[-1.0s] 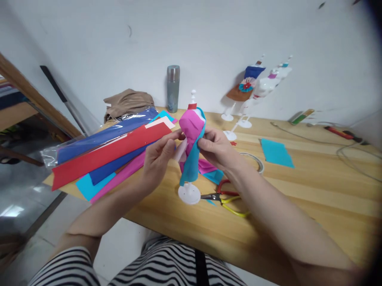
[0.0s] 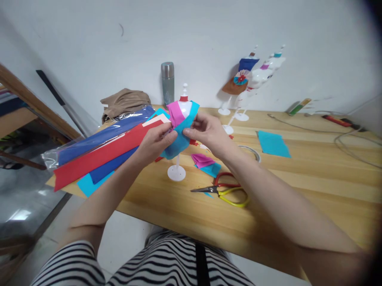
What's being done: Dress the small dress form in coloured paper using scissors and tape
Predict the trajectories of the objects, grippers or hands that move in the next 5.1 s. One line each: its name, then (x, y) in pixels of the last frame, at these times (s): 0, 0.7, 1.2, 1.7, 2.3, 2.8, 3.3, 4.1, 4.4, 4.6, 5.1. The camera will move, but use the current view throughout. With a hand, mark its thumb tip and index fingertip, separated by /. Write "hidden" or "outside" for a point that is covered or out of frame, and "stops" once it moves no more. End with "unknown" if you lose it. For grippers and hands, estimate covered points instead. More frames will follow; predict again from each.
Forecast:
small dress form in pink and blue paper: (181, 133) (176, 135) (174, 135) (176, 134) (178, 134) (182, 132) (179, 150) (177, 162) (177, 165) (173, 166) (172, 173)
folded magenta paper piece: (202, 160) (202, 160) (202, 160) (202, 160) (202, 160) (202, 160) (199, 155) (196, 167) stops
left hand: (181, 133)/(178, 138) (159, 143)/(164, 152) (163, 145)/(166, 151) (163, 144)/(161, 151) (184, 135)/(181, 127) (179, 127)/(176, 123) (179, 139)/(181, 143) (181, 153)/(181, 156) (184, 157)/(182, 158) (179, 159)/(174, 162) (171, 150)/(166, 151)
right hand: (176, 134)/(184, 125) (175, 135)/(177, 129) (175, 134)/(175, 129) (175, 133)/(175, 129) (191, 124)/(187, 126) (208, 152)/(205, 154) (204, 158)/(199, 158) (204, 155)/(210, 160) (221, 150)/(221, 153) (244, 152)/(240, 155) (268, 162)/(257, 163)

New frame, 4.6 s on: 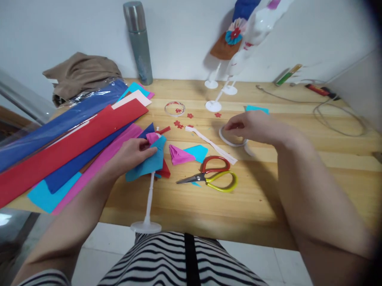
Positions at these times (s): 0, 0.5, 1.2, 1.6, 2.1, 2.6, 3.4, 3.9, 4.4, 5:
roll of white tape: (233, 135) (234, 134) (247, 131) (257, 124) (218, 139) (215, 148) (208, 148) (183, 78) (197, 111) (198, 106)
scissors with red and yellow handles: (205, 177) (205, 177) (205, 177) (205, 177) (205, 177) (205, 177) (205, 177) (205, 177) (207, 180) (254, 179)
small turquoise paper scrap: (196, 184) (196, 184) (196, 184) (196, 184) (196, 184) (196, 184) (196, 184) (196, 184) (196, 184) (227, 143)
left hand: (159, 149)/(154, 152) (147, 141)/(142, 142) (194, 142)/(195, 140) (198, 132)/(211, 105) (200, 141)/(203, 138) unknown
right hand: (231, 132)/(227, 135) (254, 140)/(243, 142) (256, 142)/(257, 143) (283, 144)/(265, 141) (227, 148)/(237, 148) (220, 152)/(233, 151) (203, 142)/(201, 140) (248, 100)/(251, 104) (217, 177)/(207, 176) (259, 188)/(229, 172)

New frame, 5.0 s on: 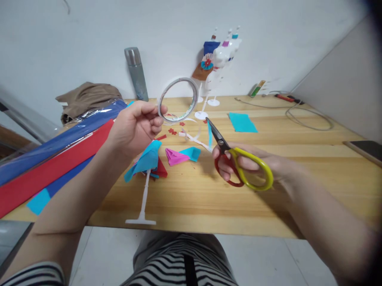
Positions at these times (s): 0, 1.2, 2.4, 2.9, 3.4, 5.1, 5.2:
roll of white tape: (178, 99) (177, 92) (173, 89) (172, 89) (179, 116) (172, 104) (173, 104)
scissors with red and yellow handles: (230, 153) (249, 144) (238, 143) (238, 143) (238, 143) (196, 127) (195, 125)
left hand: (155, 108)/(154, 109) (151, 103)/(149, 103) (148, 99)/(152, 99) (148, 100)/(149, 99) (164, 118)/(158, 123) (169, 114)/(159, 118) (171, 115)/(160, 120)
right hand: (238, 163)/(217, 160) (242, 146)/(246, 145) unknown

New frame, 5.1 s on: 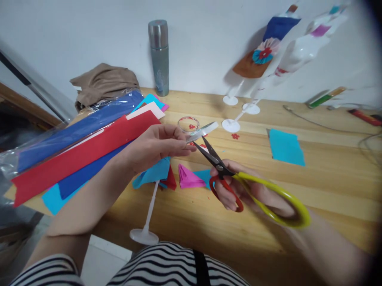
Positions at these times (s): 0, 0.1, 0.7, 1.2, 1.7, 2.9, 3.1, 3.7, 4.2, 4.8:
roll of white tape: (202, 132) (204, 133) (211, 140) (193, 123) (211, 161) (233, 154) hidden hidden hidden hidden
scissors with red and yellow handles: (230, 174) (229, 170) (228, 175) (253, 168) (257, 169) stops
left hand: (194, 147)/(180, 147) (197, 149)/(181, 150) (205, 156)/(186, 159) (181, 138)/(174, 142) (201, 177)/(184, 169) (190, 160)/(181, 163) (193, 165)/(181, 168) (185, 160)/(178, 164) (187, 163)/(181, 165) (162, 149)/(157, 151)
right hand: (248, 180)/(211, 178) (248, 182)/(212, 176) (227, 182)/(212, 179) (252, 179)/(250, 168) (246, 172)/(225, 159) (240, 163)/(233, 163) (199, 163)/(197, 154) (197, 151)/(196, 157) (188, 157)/(201, 164) (199, 149)/(207, 158)

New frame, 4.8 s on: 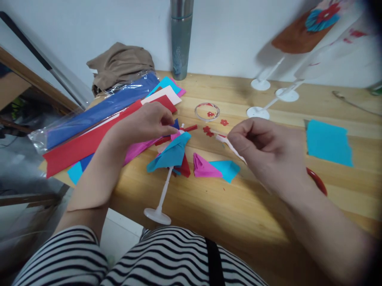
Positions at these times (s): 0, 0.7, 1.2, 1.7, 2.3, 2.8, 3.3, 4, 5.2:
small dress form in pink and blue paper: (173, 155) (172, 155) (178, 148) (189, 144) (193, 152) (197, 152) (197, 152) (198, 151) (184, 144)
short strip of clear tape: (221, 137) (189, 141) (203, 136) (216, 135) (209, 142) (200, 144) (198, 143) (199, 145) (185, 136)
left hand: (179, 134)/(174, 135) (182, 140)/(166, 148) (193, 133)/(185, 135) (201, 130)/(192, 134) (198, 137)/(196, 145) (201, 141)/(197, 146) unknown
right hand: (223, 135)/(232, 144) (185, 141)/(197, 146) (202, 134)/(213, 145) (217, 132)/(229, 147) (209, 140)/(222, 150) (207, 141)/(215, 149) (203, 141)/(212, 148) (203, 142)/(210, 149) (228, 158)/(227, 164)

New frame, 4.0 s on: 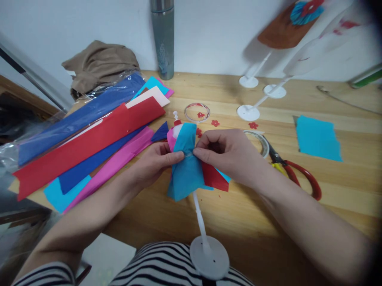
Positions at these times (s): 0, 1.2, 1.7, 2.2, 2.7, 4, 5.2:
small dress form in pink and blue paper: (187, 162) (171, 154) (164, 151) (167, 155) (169, 159) (173, 171) (174, 172)
folded magenta paper piece: (199, 182) (199, 182) (199, 182) (199, 179) (213, 179) (147, 203) (143, 205)
folded turquoise paper piece: (223, 176) (223, 176) (222, 175) (215, 170) (220, 174) stops
short strip of clear tape: (189, 154) (173, 145) (166, 140) (170, 145) (173, 148) hidden hidden
left hand: (190, 153)/(187, 157) (174, 144)/(170, 146) (169, 139)/(163, 141) (169, 143)/(170, 145) (175, 146)/(175, 150) (186, 159)/(183, 160) (181, 161)/(175, 165)
right hand: (192, 151)/(201, 158) (221, 163)/(220, 170) (222, 173)/(216, 176) (212, 171)/(210, 178) (224, 151)/(227, 154) (186, 157)/(186, 170) (192, 164)/(186, 173)

